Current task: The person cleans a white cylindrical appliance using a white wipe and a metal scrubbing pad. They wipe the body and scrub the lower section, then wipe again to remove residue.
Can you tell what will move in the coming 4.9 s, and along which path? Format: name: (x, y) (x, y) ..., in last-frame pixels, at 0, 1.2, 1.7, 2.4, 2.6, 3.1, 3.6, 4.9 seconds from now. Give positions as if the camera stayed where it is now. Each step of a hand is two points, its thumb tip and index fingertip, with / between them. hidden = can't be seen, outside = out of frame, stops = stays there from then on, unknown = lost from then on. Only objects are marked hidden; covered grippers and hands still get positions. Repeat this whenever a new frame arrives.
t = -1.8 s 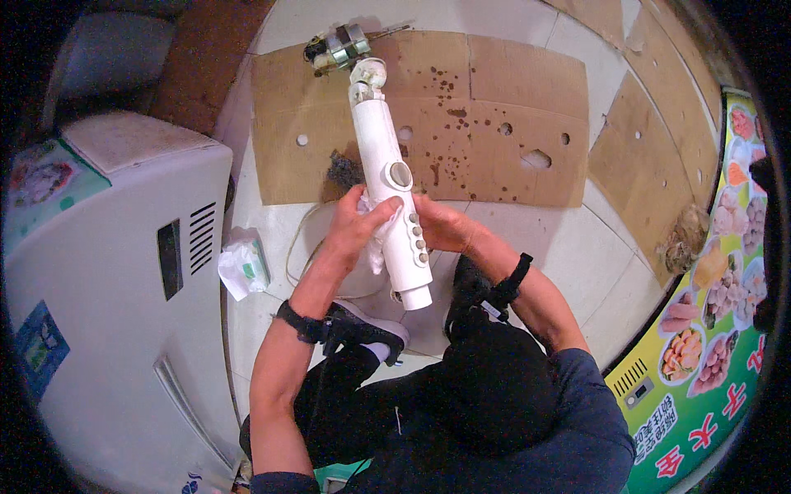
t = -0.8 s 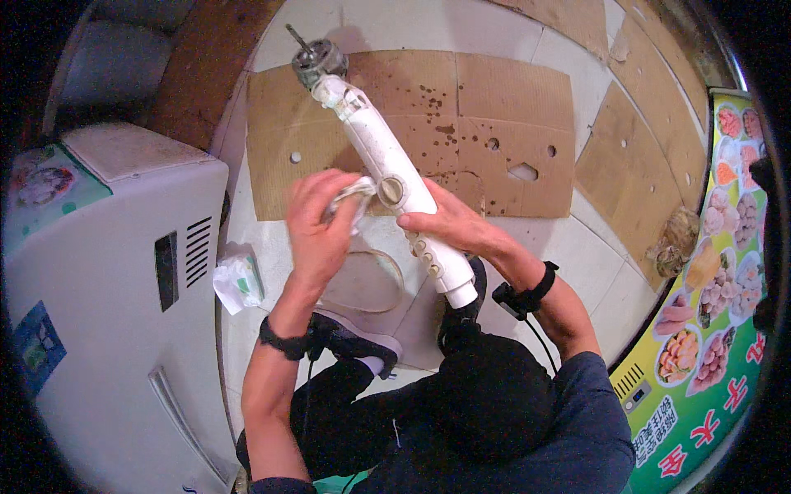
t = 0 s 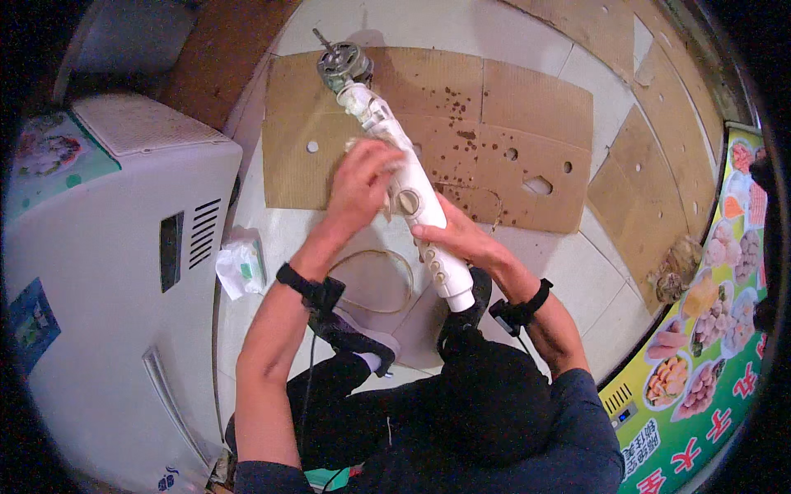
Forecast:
white cylindrical fan column with motor and cord: (404, 183) (370, 212) (360, 214) (359, 220) (358, 217) (347, 215) (378, 194) (416, 177)
crumpled white wipe: (378, 154) (361, 171) (424, 293) (385, 317) (330, 304) (402, 308) (285, 206) (344, 174)
left hand: (382, 163)/(390, 145) (359, 212)/(371, 196) (400, 286)/(409, 276) (358, 326)/(373, 317) (326, 304)/(327, 295) (374, 314)/(388, 307) (284, 201)/(285, 188) (353, 174)/(343, 164)
right hand: (414, 233)/(410, 200) (382, 269)/(378, 208) (409, 186)/(366, 210) (391, 197)/(356, 211) (389, 193)/(355, 213) (351, 237)/(344, 223) (393, 198)/(379, 213) (413, 210)/(407, 172)

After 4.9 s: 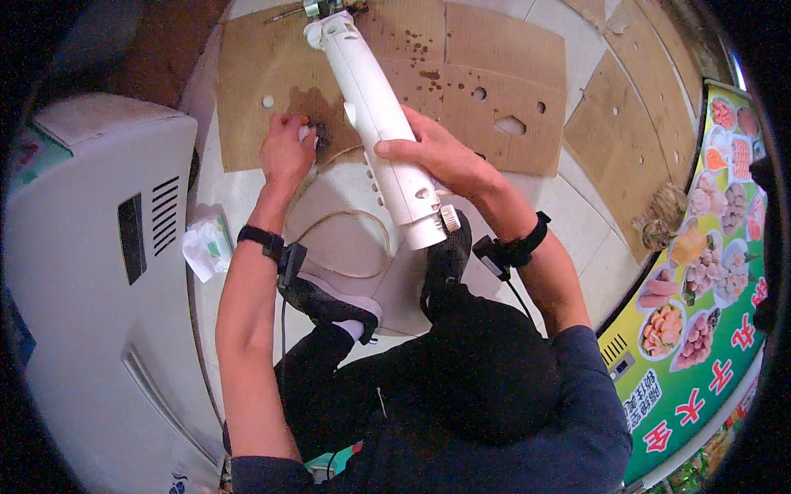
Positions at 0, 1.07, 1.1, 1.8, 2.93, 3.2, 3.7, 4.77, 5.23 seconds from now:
white cylindrical fan column with motor and cord: (377, 117) (361, 122) stops
crumpled white wipe: (304, 132) (296, 169) (296, 170) (320, 222) (345, 246) (346, 251) (347, 260) hidden hidden
steel wool scrubbing pad: (320, 136) (308, 154) (307, 156) (350, 209) (363, 231) (357, 209) (361, 227) (357, 203) (363, 228)
left hand: (313, 131)/(302, 122) (308, 170)/(296, 147) (308, 170)/(296, 146) (341, 204)/(339, 184) (379, 212)/(367, 213) (374, 195)/(361, 199) (381, 209)/(366, 210) (384, 182)/(367, 186) (382, 211)/(367, 213)
right hand: (376, 150)/(368, 116) (357, 167)/(350, 156) (357, 168)/(351, 157) (364, 146)/(357, 163) (359, 142)/(351, 161) (361, 141)/(352, 161) (360, 139)/(352, 161) (368, 133)/(354, 155) (367, 133)/(352, 149)

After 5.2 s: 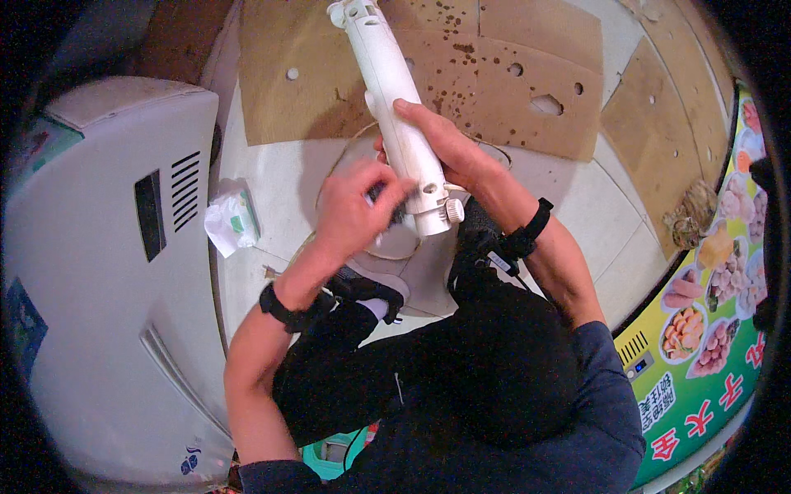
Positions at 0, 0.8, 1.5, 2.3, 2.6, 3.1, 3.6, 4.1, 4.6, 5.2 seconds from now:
crumpled white wipe: hidden hidden (365, 211) (365, 228) hidden hidden hidden hidden hidden (360, 170)
steel wool scrubbing pad: (389, 204) (397, 217) (379, 183) (376, 193) (415, 217) (420, 212) (412, 188) (394, 194) (388, 177) (399, 187)
left hand: (410, 186)/(395, 188) (419, 198)/(404, 198) (383, 142)/(377, 158) (396, 208)/(383, 173) (412, 225)/(416, 199) (404, 217)/(421, 202) (403, 231)/(420, 214) (396, 231)/(410, 220) (391, 226)/(404, 216) (392, 225)/(401, 216)
right hand: (395, 105)/(379, 123) (395, 104)/(380, 123) (397, 102)/(381, 123) (399, 99)/(377, 119) (399, 97)/(378, 117) (393, 107)/(381, 132) (371, 121)/(386, 123) stops

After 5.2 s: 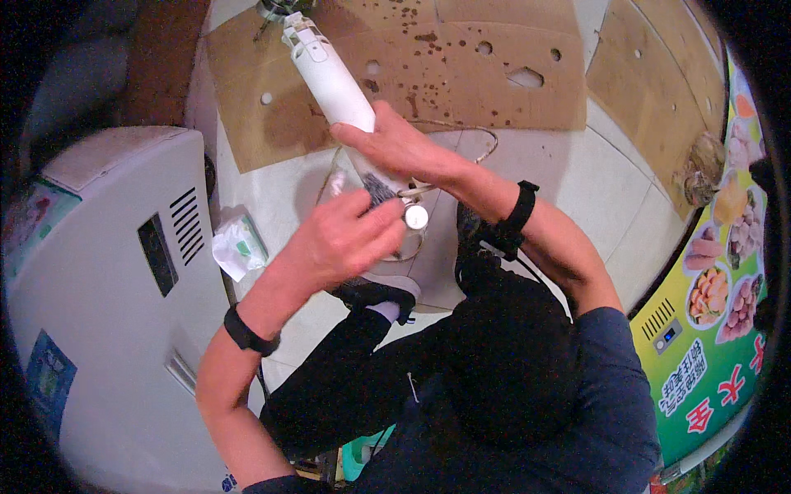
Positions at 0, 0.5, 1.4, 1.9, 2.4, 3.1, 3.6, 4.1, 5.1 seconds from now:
white cylindrical fan column with motor and cord: (345, 104) (341, 104) (261, 133) (289, 148) (299, 141) (294, 144) (302, 144) (278, 148) (252, 116)
crumpled white wipe: (337, 183) (314, 224) (285, 281) hidden hidden hidden hidden hidden hidden
steel wool scrubbing pad: (378, 193) (350, 176) (311, 229) (262, 342) (296, 235) (281, 237) (256, 255) (249, 279) (273, 232)
left hand: (379, 232)/(384, 222) (352, 217)/(364, 201) (298, 237)/(292, 203) (280, 339)/(272, 313) (298, 278)/(299, 270) (277, 286)/(288, 273) (267, 279)/(274, 271) (270, 294)/(259, 255) (266, 240)/(240, 219)
right hand: (340, 132)/(363, 129) (330, 136)/(354, 128) (296, 176)/(235, 162) (317, 180)/(295, 179) (333, 185)/(312, 186) (324, 188)/(307, 183) (332, 181)/(312, 178) (296, 176)/(279, 177) (256, 161)/(235, 158)

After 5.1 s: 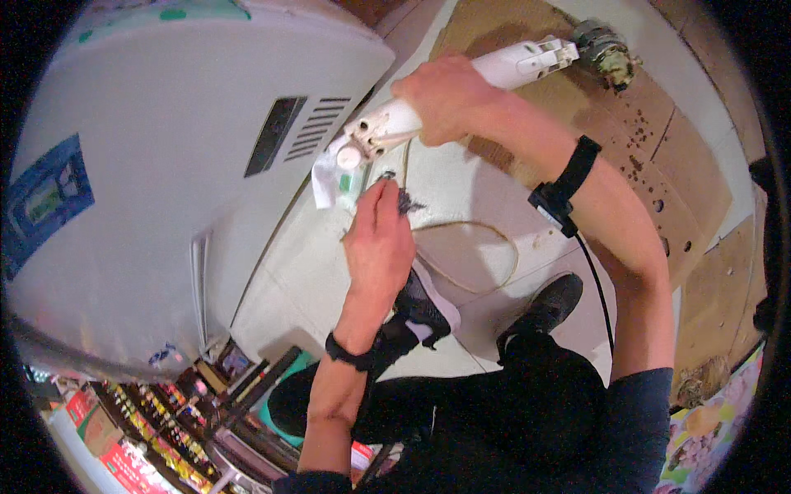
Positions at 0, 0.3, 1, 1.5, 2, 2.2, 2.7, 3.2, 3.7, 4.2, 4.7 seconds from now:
white cylindrical fan column with motor and cord: (463, 89) (470, 93) (493, 113) (538, 146) (521, 142) (514, 131) (541, 157) (552, 148) (577, 161) (576, 151) (576, 161)
crumpled white wipe: hidden hidden (408, 257) (463, 205) (448, 156) (472, 147) (480, 251) (514, 211) (534, 273) (557, 283) (470, 248)
steel wool scrubbing pad: (403, 200) (408, 199) (425, 231) (405, 24) stops
left hand: (398, 206)/(391, 170) (400, 202)/(396, 171) (419, 221)/(417, 188) (475, 198)/(478, 160) (442, 128)/(442, 119) (474, 145)/(471, 136) (481, 256)/(494, 242) (514, 228)/(533, 223) (522, 257)/(554, 249) (544, 281)/(572, 272) (470, 237)/(482, 239)
right hand: (437, 129)/(418, 109) (444, 126)/(425, 107) (470, 156)/(451, 138) (530, 198)/(516, 160) (547, 174)/(503, 165) (538, 162)/(493, 154) (548, 170)/(505, 161) (576, 166)/(525, 148) (597, 177)/(554, 155) (581, 160)/(539, 160) (576, 168)/(539, 173)

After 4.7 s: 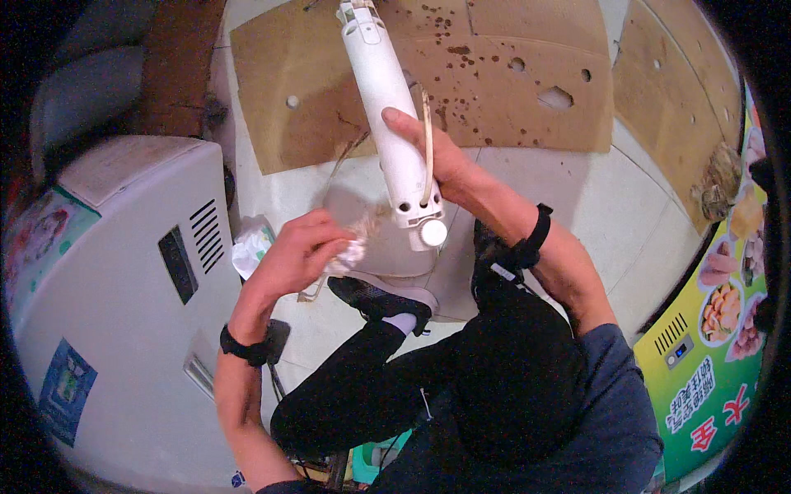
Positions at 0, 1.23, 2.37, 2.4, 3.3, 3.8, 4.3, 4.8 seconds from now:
white cylindrical fan column with motor and cord: (388, 105) (378, 106) (384, 89) (386, 89) (379, 101) (379, 101) (391, 107) (307, 129)
crumpled white wipe: (351, 249) (387, 220) (421, 147) (413, 132) (455, 130) (462, 136) (487, 163) (433, 149)
left hand: (344, 242)/(355, 235) (384, 237)/(408, 218) (399, 153)/(404, 132) (391, 134)/(394, 114) (450, 136)/(449, 122) (418, 139)/(391, 114) (427, 163)/(401, 149) (306, 178)/(353, 126)
right hand: (381, 114)/(373, 141) (368, 118)/(364, 135) (406, 101)/(364, 127) (407, 102)/(365, 129) (462, 75)/(396, 85) (465, 104)/(445, 104) (481, 151)/(474, 147) (431, 152)/(410, 129)

